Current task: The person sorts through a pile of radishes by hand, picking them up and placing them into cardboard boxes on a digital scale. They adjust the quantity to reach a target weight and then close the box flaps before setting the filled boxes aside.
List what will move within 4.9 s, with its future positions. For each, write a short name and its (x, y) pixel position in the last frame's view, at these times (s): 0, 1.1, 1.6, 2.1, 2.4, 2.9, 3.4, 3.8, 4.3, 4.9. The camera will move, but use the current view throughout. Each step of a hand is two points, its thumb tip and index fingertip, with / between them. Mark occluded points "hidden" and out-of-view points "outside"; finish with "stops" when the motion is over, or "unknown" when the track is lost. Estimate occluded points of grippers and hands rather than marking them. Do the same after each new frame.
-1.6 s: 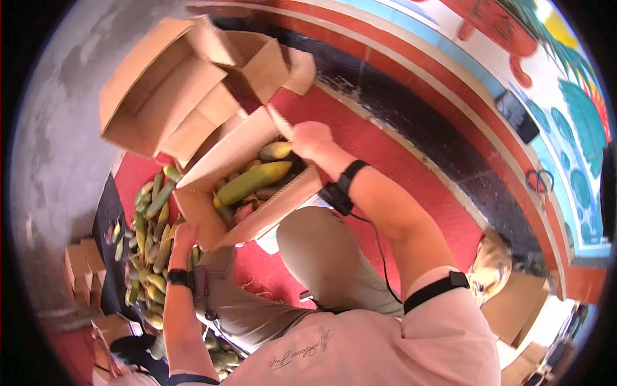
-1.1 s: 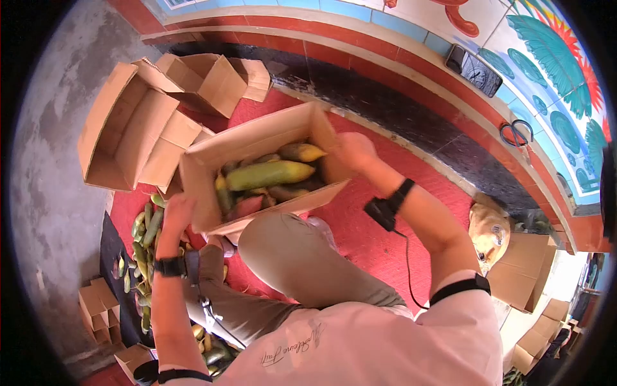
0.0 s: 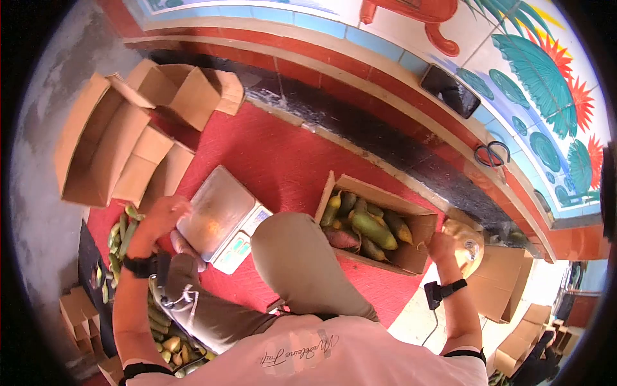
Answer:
cardboard box filled with radishes: (376, 226) (358, 224) (359, 228) (414, 293) (441, 322) (442, 333) (442, 333) (442, 333) (442, 333) hidden
open brown cardboard box: (496, 282) (496, 282) (496, 282) (496, 282) (496, 282) (496, 282) (509, 293) (513, 296) (496, 304) (258, 195)
left hand: (190, 212)/(189, 213) (165, 303)/(153, 289) (165, 298)/(158, 287) (170, 294)/(163, 283) unknown
right hand: (427, 240)/(433, 240) (326, 220)/(329, 208) (343, 230)/(353, 223) (384, 289)/(396, 283) (402, 328)/(408, 321) (478, 289)/(481, 290) (494, 302)/(499, 302) (505, 310)/(507, 307) (518, 317)/(520, 315) (352, 221)/(355, 215)

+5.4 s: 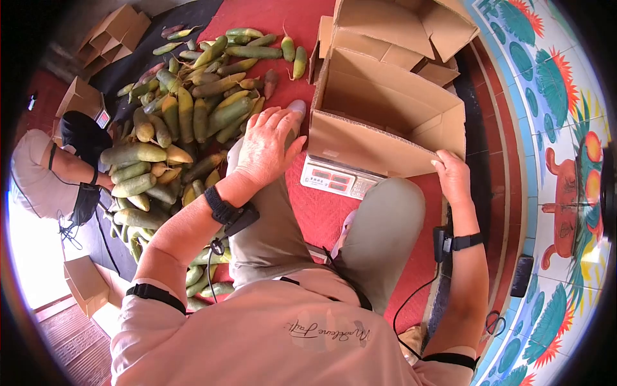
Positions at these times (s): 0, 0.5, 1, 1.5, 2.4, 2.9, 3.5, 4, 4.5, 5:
thick green radish: (133, 185) (133, 185) (133, 185) (133, 185) (128, 178) (218, 111) (420, 110) (374, 116) (348, 129) hidden
left hand: (300, 139)/(295, 114) (305, 142)/(303, 110) (294, 147)/(285, 119) (173, 191)/(166, 187) (137, 182)/(122, 171) (170, 117)/(184, 99) (336, 133)/(332, 104) (321, 137)/(320, 134) (317, 138)/(320, 134) (280, 111)/(277, 97)
right hand: (435, 162)/(439, 157) (425, 161)/(426, 149) (407, 191)/(408, 179) (422, 196)/(421, 188) (431, 191)/(430, 185) (380, 185)/(393, 154) (439, 155)/(454, 131) (393, 130)/(398, 115) (389, 133)/(384, 131) (414, 150)/(411, 137)

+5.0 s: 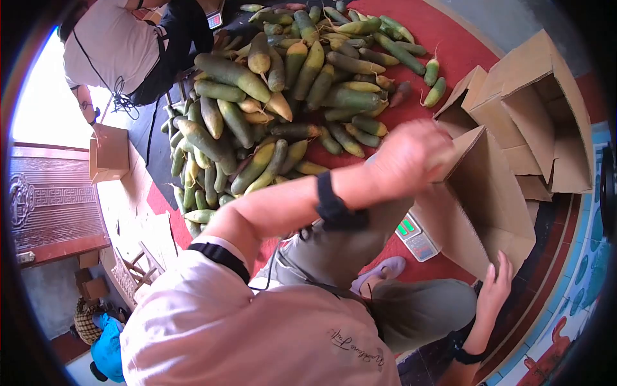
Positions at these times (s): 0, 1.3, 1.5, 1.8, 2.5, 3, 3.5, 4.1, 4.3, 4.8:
curved green radish: (273, 164) (310, 103) (411, 107) (493, 243) (476, 219) hidden hidden hidden hidden hidden
green radish with yellow tip: (253, 167) (253, 167) (253, 167) (253, 167) (253, 167) (253, 167) (264, 153) (362, 143) (483, 243) (519, 245)
left hand: (437, 164)/(444, 149) (279, 107)/(263, 94) (323, 92)/(312, 71) (476, 207)/(475, 188) (441, 229)/(462, 200) (355, 150)/(358, 134) (264, 167)/(255, 151) (342, 156)/(349, 119) (439, 218)/(475, 210) (470, 232)/(506, 210)
right hand: (495, 266)/(500, 254) (486, 298)/(492, 290) (489, 300)/(510, 286) (484, 291)/(508, 272) (494, 239)/(494, 232) (504, 289)/(509, 282) (491, 302)/(497, 295) (486, 278)/(500, 265) (458, 277)/(497, 254) (519, 275)/(529, 261)

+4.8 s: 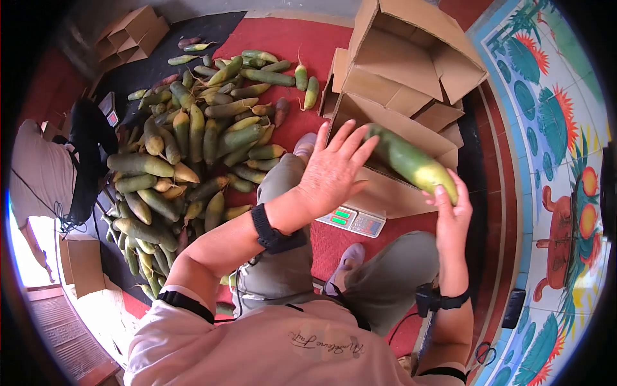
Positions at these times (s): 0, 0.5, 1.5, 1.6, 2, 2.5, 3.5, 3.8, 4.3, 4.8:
green radish with yellow tip: (410, 162) (387, 170) hidden hidden hidden hidden hidden hidden hidden hidden
stout dark green radish: (159, 205) (159, 205) (159, 205) (159, 205) (157, 199) (212, 164) (428, 179) (416, 172) hidden hidden
left hand: (363, 183)/(378, 145) (336, 188)/(348, 157) (179, 201)/(165, 207) (174, 204)/(163, 217) (167, 196)/(172, 203) (204, 190)/(219, 183) (351, 189)/(341, 155) (343, 192)/(343, 160) (339, 194)/(340, 164) (272, 164)/(266, 144)
right hand: (438, 185)/(444, 169) (406, 173)/(409, 164) (443, 226)/(444, 220) (444, 225)/(444, 220) (442, 227)/(443, 221) (426, 223)/(428, 211) (441, 207)/(462, 185) (432, 186)/(444, 169) (422, 172)/(425, 167) (441, 230)/(442, 226)

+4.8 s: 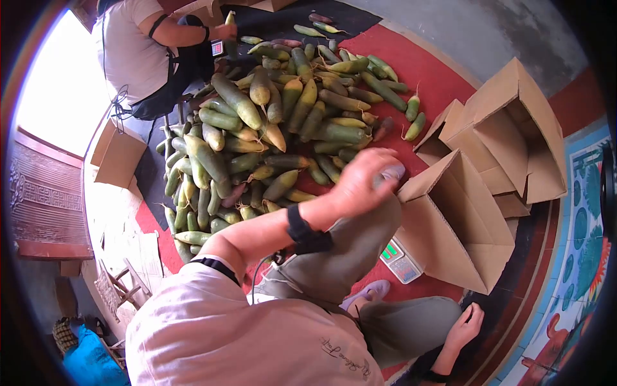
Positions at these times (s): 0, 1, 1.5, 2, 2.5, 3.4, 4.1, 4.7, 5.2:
long large green radish: (236, 100) (234, 107) (279, 132) (471, 243) (493, 249) (448, 223) hidden hidden hidden
short tapered green radish: (281, 185) (281, 185) (281, 185) (281, 185) (281, 185) (281, 185) (281, 185) (286, 181) (358, 153)
left hand: (389, 182)/(393, 162) (235, 112)/(241, 122) (256, 165)/(266, 172) (426, 281)/(425, 267) (434, 242)/(452, 217) (419, 238)/(437, 212) (283, 185)/(275, 178) (283, 195)/(277, 180) (345, 172)/(350, 139)
right hand: (472, 307)/(474, 304) (469, 306)/(471, 303) (459, 302)/(463, 298) (439, 279)/(442, 256) (489, 281)/(494, 267) (474, 249)/(473, 246) (472, 298)/(476, 293) (471, 302)/(475, 297) (476, 277)/(488, 264)

